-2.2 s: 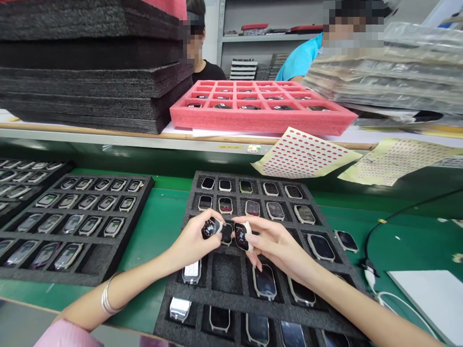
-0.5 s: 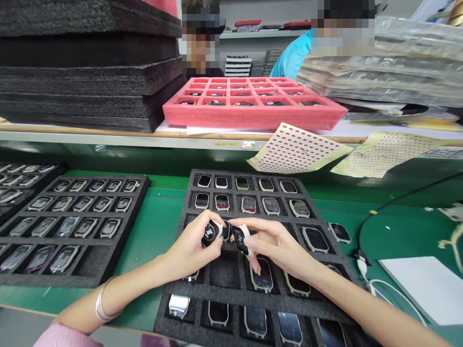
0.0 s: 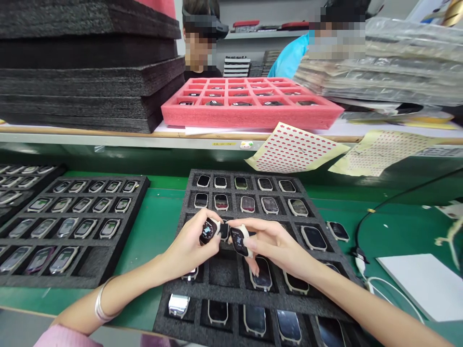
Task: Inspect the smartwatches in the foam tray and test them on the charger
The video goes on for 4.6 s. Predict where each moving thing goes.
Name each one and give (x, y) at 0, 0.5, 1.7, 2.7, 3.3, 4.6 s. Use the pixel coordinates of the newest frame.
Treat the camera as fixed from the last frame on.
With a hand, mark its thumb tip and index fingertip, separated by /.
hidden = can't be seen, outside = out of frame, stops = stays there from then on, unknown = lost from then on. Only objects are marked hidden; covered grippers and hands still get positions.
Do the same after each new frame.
silver smartwatch body: (209, 229) (211, 223) (194, 227) (194, 228) (191, 224) (191, 224)
silver smartwatch body: (239, 240) (241, 234) (224, 266) stops
silver smartwatch body: (260, 273) (260, 273) hidden (275, 265) (259, 217) (255, 226)
left hand: (218, 233)/(222, 225) (214, 217)/(221, 210) (204, 223)/(206, 214) (201, 234)/(200, 209) (224, 224)/(220, 225) (239, 228)/(237, 206)
right hand: (244, 239)/(227, 221) (243, 221)/(229, 215) (233, 283)/(214, 252) (266, 259)/(262, 263) (265, 216)/(248, 195) (261, 225)/(246, 208)

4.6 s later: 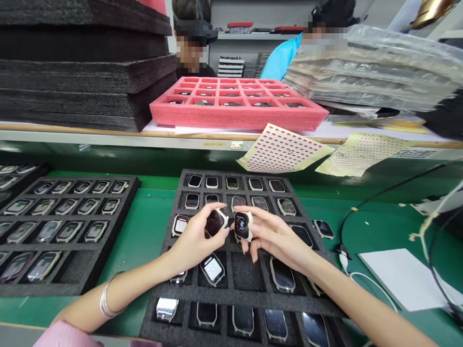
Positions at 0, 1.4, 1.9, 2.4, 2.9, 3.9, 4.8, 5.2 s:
silver smartwatch body: (242, 226) (246, 230) (247, 230) (246, 230) (249, 229) (238, 286) stops
silver smartwatch body: (216, 223) (214, 223) (213, 221) (213, 220) (219, 223) (217, 226) (205, 229) (203, 225)
silver smartwatch body: (282, 275) (282, 275) (282, 275) (282, 275) (282, 275) (282, 275) (276, 292) (292, 256)
silver smartwatch body: (239, 233) (239, 233) (239, 233) (239, 233) (239, 233) (239, 233) (239, 233) (245, 245)
left hand: (227, 228)/(226, 205) (222, 228)/(226, 207) (222, 228)/(225, 206) (225, 222)/(221, 211) (222, 221)/(227, 208) (226, 223)/(227, 212) (221, 240)/(219, 220) (245, 248)/(239, 238)
right hand: (248, 225)/(235, 207) (252, 230)/(235, 208) (252, 231)/(235, 207) (253, 220)/(236, 213) (252, 224)/(239, 206) (268, 284)/(261, 267) (275, 292)/(270, 269) (290, 247)/(279, 232)

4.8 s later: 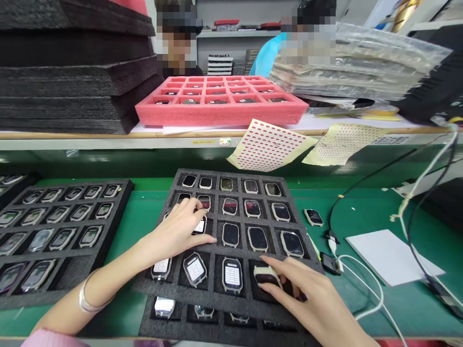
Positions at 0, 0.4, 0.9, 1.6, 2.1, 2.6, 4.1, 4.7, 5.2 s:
silver smartwatch body: (266, 277) (278, 242) (273, 233) (268, 235) (257, 227) (251, 231) (252, 239) stops
silver smartwatch body: (231, 234) (235, 235) (238, 236) (224, 245) (225, 226) (214, 219) stops
left hand: (214, 234)/(212, 215) (238, 240)/(232, 231) (241, 240)/(236, 233) (233, 254)/(230, 238) (227, 215)/(232, 215) (224, 225)/(228, 203) (222, 230)/(229, 207) stops
right hand: (267, 277)/(261, 257) (278, 234)/(268, 222) (278, 230)/(267, 213) (274, 231)/(262, 212) (261, 227)/(246, 206) (257, 230)/(241, 211) (256, 240)/(241, 220) (256, 241)/(241, 219) (260, 239)/(243, 218)

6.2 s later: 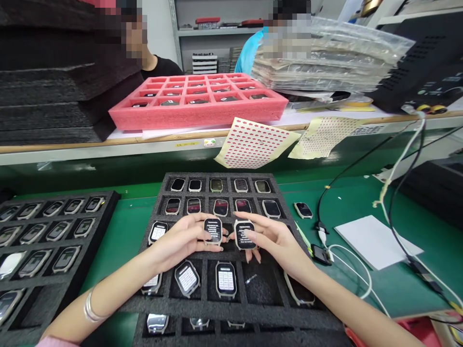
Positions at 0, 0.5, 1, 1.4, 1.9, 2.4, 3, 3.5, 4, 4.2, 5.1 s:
silver smartwatch body: (245, 235) (257, 262) (263, 288) stops
silver smartwatch body: (213, 230) (211, 228) (211, 233) (223, 239) stops
silver smartwatch body: (300, 289) (300, 289) (300, 289) (317, 306) outside hidden (359, 267) (343, 265) (349, 271) (355, 274) (351, 271)
silver smartwatch body: hidden (249, 237) (249, 237) (249, 237) (256, 250) (267, 233) (256, 229) (253, 234) stops
left hand: (213, 233)/(220, 217) (218, 225)/(220, 214) (220, 229)/(221, 219) (228, 256)/(231, 228) (259, 244)/(253, 245) (285, 232)/(276, 230) (276, 236)/(271, 231) (265, 244)/(266, 222) (266, 247)/(271, 228) (269, 248)/(273, 230) (266, 247)/(271, 225)
right hand: (243, 230)/(233, 211) (256, 279)/(241, 238) (299, 284)/(290, 273) (295, 291)/(289, 277) (348, 284)/(320, 248) (349, 267)/(321, 228) (301, 250)/(287, 227) (297, 253)/(281, 229) (301, 257)/(282, 231) stops

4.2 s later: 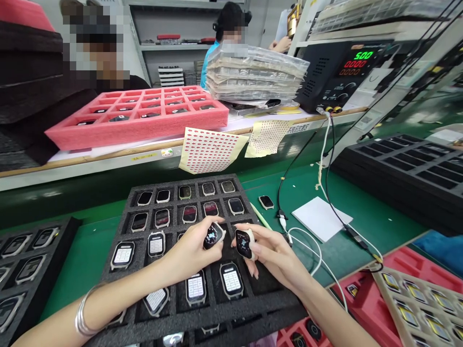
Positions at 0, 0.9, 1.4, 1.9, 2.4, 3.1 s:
silver smartwatch body: (245, 243) (245, 243) (245, 242) (244, 240) (254, 241) (259, 250)
right hand: (249, 243)/(236, 224) (249, 243)/(236, 224) (250, 243)/(237, 224) (251, 240)/(236, 219) (256, 240)/(244, 216) (255, 270)/(247, 224)

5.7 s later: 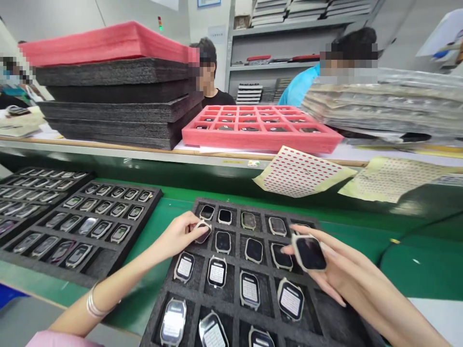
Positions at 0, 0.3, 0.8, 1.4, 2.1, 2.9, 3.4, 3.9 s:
silver smartwatch body: (310, 253) (275, 233) (275, 241) (275, 244) stops
silver smartwatch body: (203, 231) (225, 222) (232, 226) (233, 228) (234, 234) (232, 231) (236, 230) (242, 234)
left hand: (207, 225)/(204, 231) (228, 209)/(233, 205) (243, 232)/(243, 211) (241, 235)/(244, 212) (242, 241)/(248, 220) (238, 238)/(244, 217) (239, 230)/(241, 218) (239, 234)/(248, 222)
right hand: (316, 241)/(294, 223) (281, 233)/(269, 216) (282, 239)/(265, 220) (281, 245)/(264, 225) (279, 246)/(263, 225) (280, 248)/(262, 227) (276, 241)/(262, 228) (274, 244)/(261, 222)

